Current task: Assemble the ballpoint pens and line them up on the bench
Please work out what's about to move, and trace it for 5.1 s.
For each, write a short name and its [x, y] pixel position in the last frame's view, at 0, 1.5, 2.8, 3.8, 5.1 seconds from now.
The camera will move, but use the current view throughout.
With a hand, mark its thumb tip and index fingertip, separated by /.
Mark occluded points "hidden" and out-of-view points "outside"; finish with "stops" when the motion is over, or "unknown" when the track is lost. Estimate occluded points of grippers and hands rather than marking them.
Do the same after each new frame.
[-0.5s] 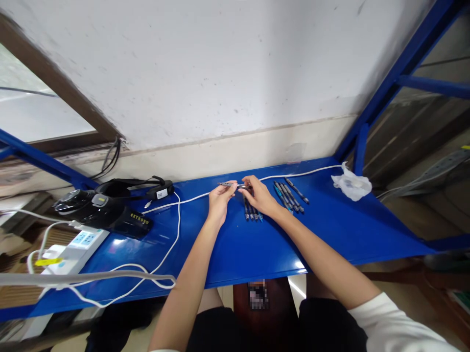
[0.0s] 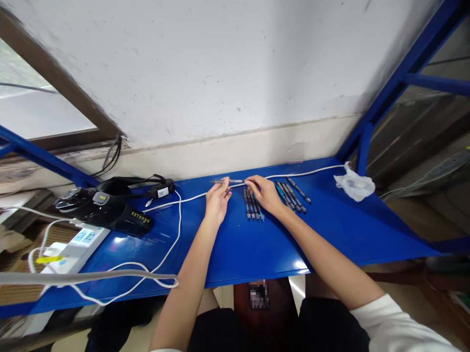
gray ballpoint pen: [229, 182] [229, 182] [241, 179] [263, 183] [271, 187]
left hand: [229, 180]/[227, 179] [229, 179]/[228, 178] [228, 178]/[229, 177] [235, 181]/[238, 179] [244, 198]/[247, 189]
right hand: [246, 183]/[244, 184] [245, 186]/[243, 187] [251, 176]/[251, 185] [275, 160]/[273, 168] [275, 164]/[282, 177]

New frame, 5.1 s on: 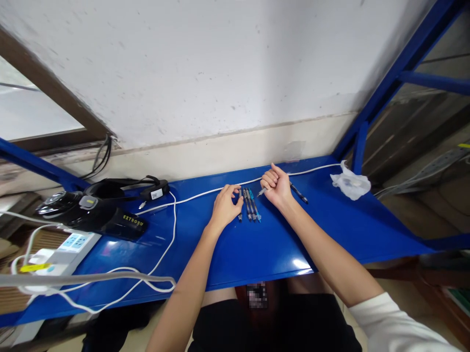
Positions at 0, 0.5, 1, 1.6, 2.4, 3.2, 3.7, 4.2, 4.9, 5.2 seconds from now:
gray ballpoint pen: [267, 187] [261, 172] [316, 185] [303, 190] [304, 194] stops
gray ballpoint pen: [240, 204] [235, 191] [243, 187] [243, 187] [237, 186] [229, 185] [229, 185] [229, 180] [230, 180] [231, 184]
left hand: [241, 198]/[243, 189] [238, 195]/[240, 188] [242, 193]/[251, 184] [244, 192]/[249, 182] [242, 190]/[244, 183] [221, 178]/[227, 174] [221, 179]/[223, 184] [230, 181]/[235, 183] [228, 180]/[230, 178] [224, 179]/[224, 177]
right hand: [272, 164]/[279, 177] [271, 161]/[261, 171] [310, 189]/[304, 178] [298, 199]/[297, 195] [301, 197]/[303, 199] [233, 191]/[232, 193] [232, 190]/[233, 195] [235, 188]/[230, 184] [235, 188]/[230, 184] [237, 188]/[236, 188]

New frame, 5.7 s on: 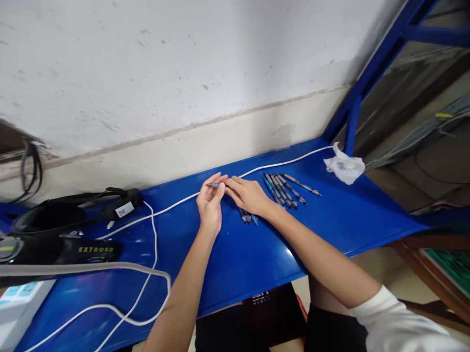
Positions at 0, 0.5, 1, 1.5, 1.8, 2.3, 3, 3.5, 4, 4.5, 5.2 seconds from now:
gray ballpoint pen: [219, 185] [217, 186] [217, 184] [218, 183] [220, 184] [205, 181] [211, 183] [206, 182] [214, 184] stops
left hand: [224, 185]/[220, 177] [220, 183]/[219, 183] [217, 183]/[217, 183] [217, 183]/[218, 181] [218, 183]/[217, 182] [191, 181]/[195, 183] [215, 184]/[207, 177] [208, 184]/[199, 176] [219, 185]/[212, 177] [225, 186]/[222, 180] [224, 185]/[223, 182]

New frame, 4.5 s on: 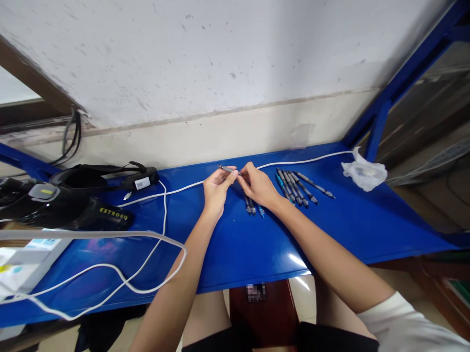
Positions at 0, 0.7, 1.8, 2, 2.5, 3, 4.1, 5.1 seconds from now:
gray ballpoint pen: [231, 171] [229, 170] [227, 170] [226, 171] [226, 170] [226, 169] [227, 171] [257, 167]
left hand: [238, 172]/[235, 168] [237, 171]/[236, 170] [233, 170]/[232, 168] [233, 170]/[231, 168] [232, 170]/[230, 169] [230, 169]/[229, 167] [224, 166]/[225, 161] [226, 174]/[225, 163]
right hand: [238, 178]/[242, 178] [238, 178]/[240, 178] [237, 176]/[236, 175] [238, 176]/[235, 176] [238, 176]/[235, 177] [236, 175]/[236, 174] [239, 168]/[236, 178] [268, 143]/[266, 156]

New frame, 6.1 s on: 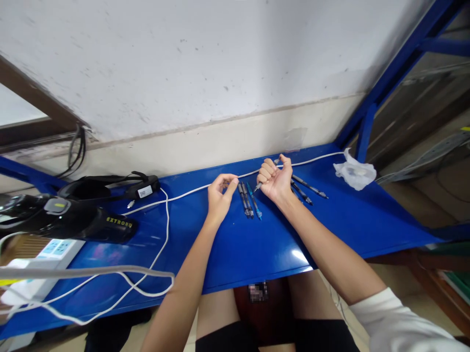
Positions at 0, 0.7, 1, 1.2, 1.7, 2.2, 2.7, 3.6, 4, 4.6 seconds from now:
gray ballpoint pen: [267, 176] [326, 179] [315, 184] [314, 186] [314, 184] [312, 189] stops
gray ballpoint pen: [243, 199] [243, 199] [243, 199] [243, 199] [241, 208] [238, 203] [228, 187] [236, 179] [228, 175] [239, 178]
left hand: [238, 180]/[238, 179] [255, 194]/[257, 195] [250, 193]/[253, 192] [246, 193]/[250, 191] [240, 190]/[244, 188] [235, 191]/[237, 186] [231, 187]/[229, 179] [237, 186]/[232, 182] [230, 180]/[229, 178] [231, 181]/[235, 174]
right hand: [279, 150]/[279, 170] [328, 190]/[317, 182] [315, 199]/[306, 185] [320, 198]/[307, 186] [314, 195]/[310, 183] [311, 200]/[308, 180] [312, 198]/[314, 179] [254, 190]/[253, 171] [237, 185]/[236, 185] [241, 184]/[239, 184]

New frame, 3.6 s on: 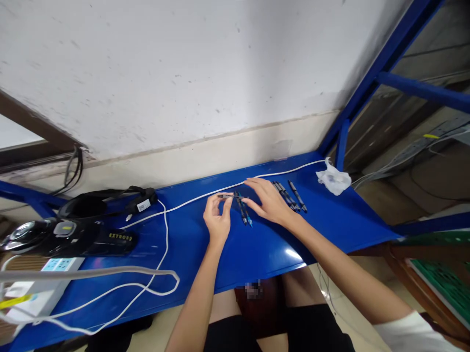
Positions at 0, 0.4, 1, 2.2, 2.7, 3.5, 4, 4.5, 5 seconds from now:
left hand: [230, 199]/[226, 195] [223, 193]/[223, 190] [224, 195]/[228, 187] [227, 189]/[226, 188] [228, 190]/[226, 188] [228, 189]/[228, 192] [232, 192]/[229, 182] [230, 190]/[229, 187] [230, 190]/[226, 193]
right hand: [245, 202]/[243, 185] [230, 196]/[229, 196] [234, 195]/[232, 194] [232, 195]/[233, 197] [233, 194]/[234, 197] [232, 195]/[234, 197] [234, 193]/[233, 192] [233, 194]/[235, 196] [233, 195]/[229, 192]

